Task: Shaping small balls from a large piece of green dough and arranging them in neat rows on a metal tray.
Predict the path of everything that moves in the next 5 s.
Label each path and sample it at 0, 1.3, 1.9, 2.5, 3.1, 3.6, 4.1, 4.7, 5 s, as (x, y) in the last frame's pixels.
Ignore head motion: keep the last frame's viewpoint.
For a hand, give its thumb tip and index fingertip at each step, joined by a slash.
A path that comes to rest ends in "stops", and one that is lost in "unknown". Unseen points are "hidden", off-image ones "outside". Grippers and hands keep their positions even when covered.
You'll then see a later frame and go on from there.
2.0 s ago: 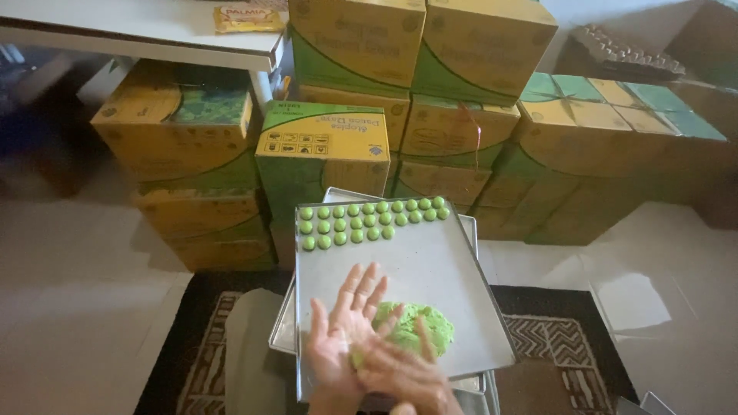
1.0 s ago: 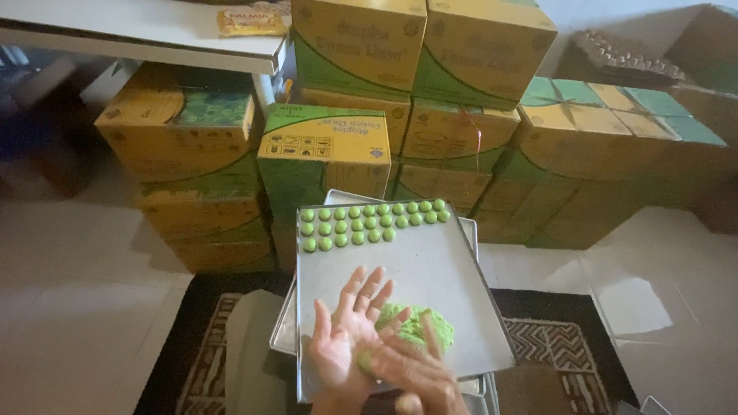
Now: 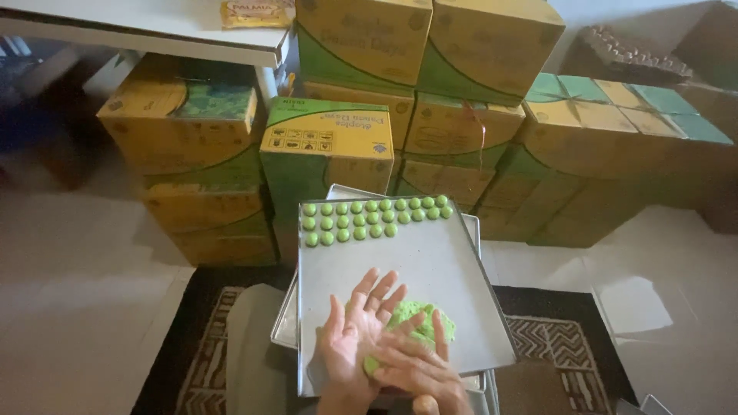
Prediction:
small green dough ball: (371, 364) (410, 327) (407, 323) (428, 217) (410, 224) stops
left hand: (336, 298)/(379, 269) (401, 319)/(412, 334) (391, 315)/(403, 340) (391, 321)/(408, 315) (394, 328)/(405, 318) (394, 327)/(406, 320) (392, 328)/(403, 322) (367, 310)/(384, 322) (369, 311)/(390, 324)
right hand: (427, 401)/(375, 380) (393, 351)/(404, 312) (395, 344)/(399, 311) (423, 233)/(425, 209) (409, 236)/(412, 210) (412, 235)/(416, 210) (415, 234)/(419, 209) (430, 285)/(422, 269) (411, 324)/(409, 291)

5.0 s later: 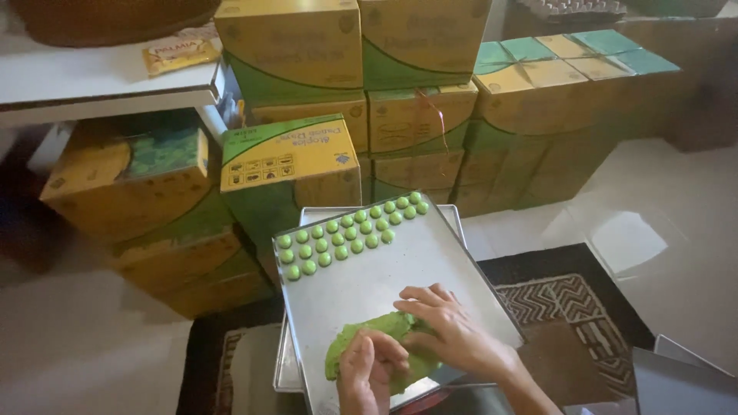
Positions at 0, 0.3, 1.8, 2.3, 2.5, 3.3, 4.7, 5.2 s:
small green dough ball: hidden hidden (404, 334) (400, 339) (403, 349) (406, 349) (385, 347) hidden
left hand: (363, 339)/(388, 346) (370, 336)/(377, 318) (407, 359)/(401, 320) (384, 347)/(413, 318) (392, 347)/(402, 329) (386, 348)/(416, 332) (369, 339)/(378, 321) (331, 339)/(371, 301)
right hand: (409, 342)/(399, 307) (414, 347)/(411, 326) (407, 341)/(405, 338) (404, 348)/(398, 341) (400, 365)/(394, 340) (408, 355)/(410, 352) (417, 336)/(410, 305) (366, 409)/(347, 388)

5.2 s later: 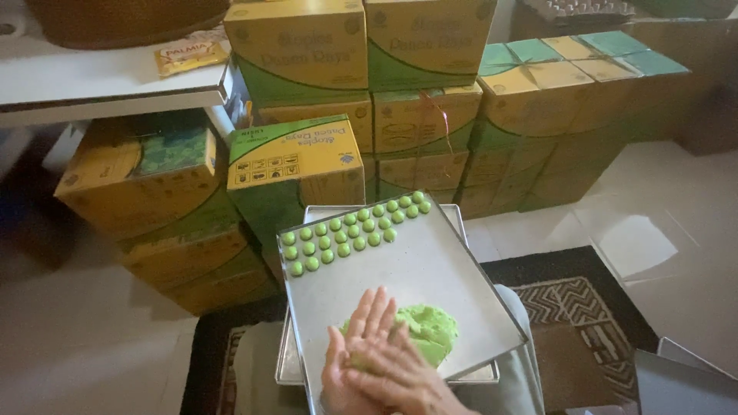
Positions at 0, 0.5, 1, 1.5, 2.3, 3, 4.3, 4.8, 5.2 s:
small green dough ball: hidden hidden hidden (361, 376) (382, 363) (398, 352) (397, 349) (393, 343) (420, 263)
left hand: (331, 329)/(371, 292) (334, 328)/(376, 290) (332, 331)/(384, 289) (302, 332)/(348, 285) (329, 328)/(366, 289) (365, 331)/(396, 296) (377, 340)/(408, 346) (383, 340)/(408, 346) (363, 336)/(399, 312)
right hand: (365, 396)/(346, 376) (362, 390)/(345, 374) (385, 414)/(356, 352) (382, 395)/(363, 380) outside/(357, 390) (385, 367)/(395, 342) (385, 370)/(387, 339) (384, 372)/(386, 319) (422, 273)/(420, 253)

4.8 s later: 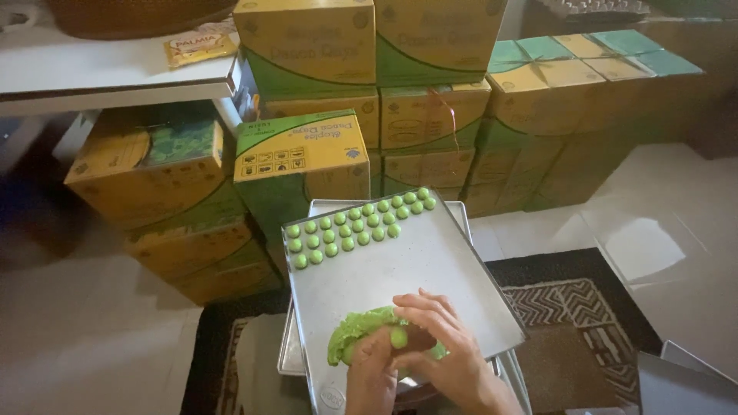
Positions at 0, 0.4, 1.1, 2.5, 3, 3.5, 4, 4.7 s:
small green dough ball: (399, 338) (428, 260) (409, 225) stops
left hand: (389, 335)/(413, 342) (368, 330)/(405, 308) (368, 330)/(403, 315) (371, 331)/(400, 316) (371, 332)/(401, 316) (372, 328)/(401, 315) (350, 328)/(381, 329) (359, 326)/(369, 308)
right hand: (389, 366)/(393, 314) (429, 270)/(427, 249) (412, 232)/(413, 206) (422, 237)/(402, 236) (409, 247)/(397, 242) (429, 278)/(418, 268) (414, 337)/(407, 318) (404, 330)/(409, 318)

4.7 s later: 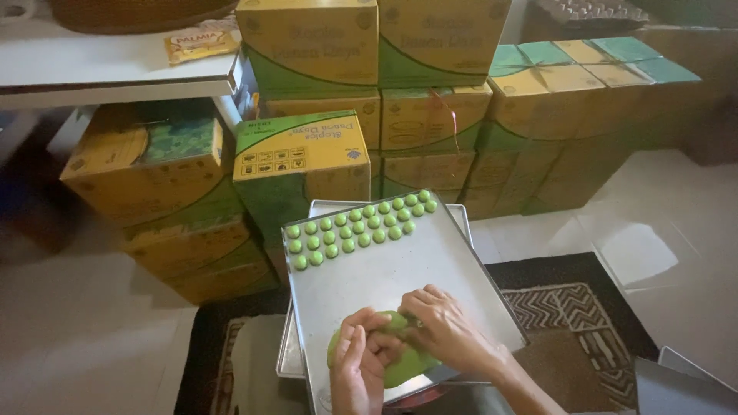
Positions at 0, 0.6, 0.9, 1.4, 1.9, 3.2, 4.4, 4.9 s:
small green dough ball: hidden (416, 322) (417, 325) (397, 331) (397, 347) (395, 338) hidden (397, 343)
left hand: (359, 329)/(369, 311) (368, 328)/(374, 311) (392, 335)/(401, 312) (385, 333)/(397, 322) (380, 333)/(398, 335) (381, 336)/(396, 322) (398, 343)/(409, 338) (389, 335)/(394, 333)
right hand: (404, 333)/(409, 321) (419, 333)/(417, 326) (418, 336)/(420, 329) (406, 338)/(403, 332) (400, 351)/(397, 347) (425, 319)/(413, 308) (404, 350)/(404, 347) (421, 327)/(418, 328)

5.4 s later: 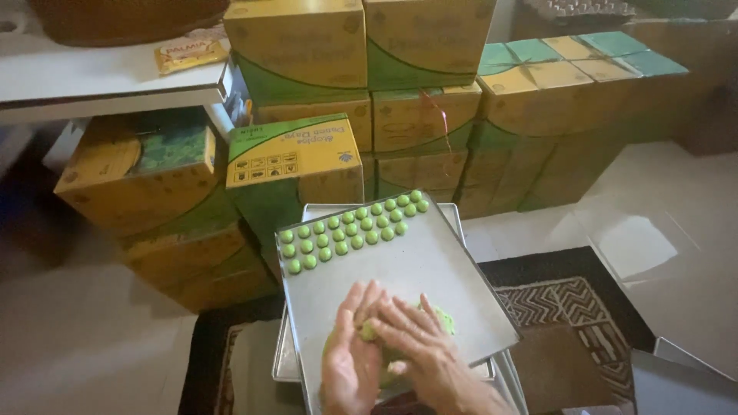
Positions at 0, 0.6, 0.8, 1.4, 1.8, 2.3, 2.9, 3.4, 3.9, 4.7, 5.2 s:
small green dough ball: (369, 330) hidden hidden hidden (373, 347) (362, 365) (366, 367) (370, 351) (398, 326) (393, 335) (392, 331)
left hand: (344, 320)/(362, 286) (327, 308)/(374, 270) (317, 309)/(368, 268) (329, 316)/(379, 275) (320, 316)/(370, 273) (321, 311)/(356, 270) (318, 311)/(356, 273) (329, 316)/(367, 277) (387, 326)/(411, 303) (378, 327)/(415, 325) (388, 331)/(413, 332)
right hand: (390, 366)/(368, 325) (390, 397)/(349, 353) (399, 355)/(373, 319) (393, 395)/(358, 347) (380, 384)/(366, 333) (401, 411)/(359, 381) (413, 397)/(364, 376) (382, 369)/(361, 337) (393, 343)/(393, 308) (388, 349)/(386, 328) (387, 361)/(383, 313)

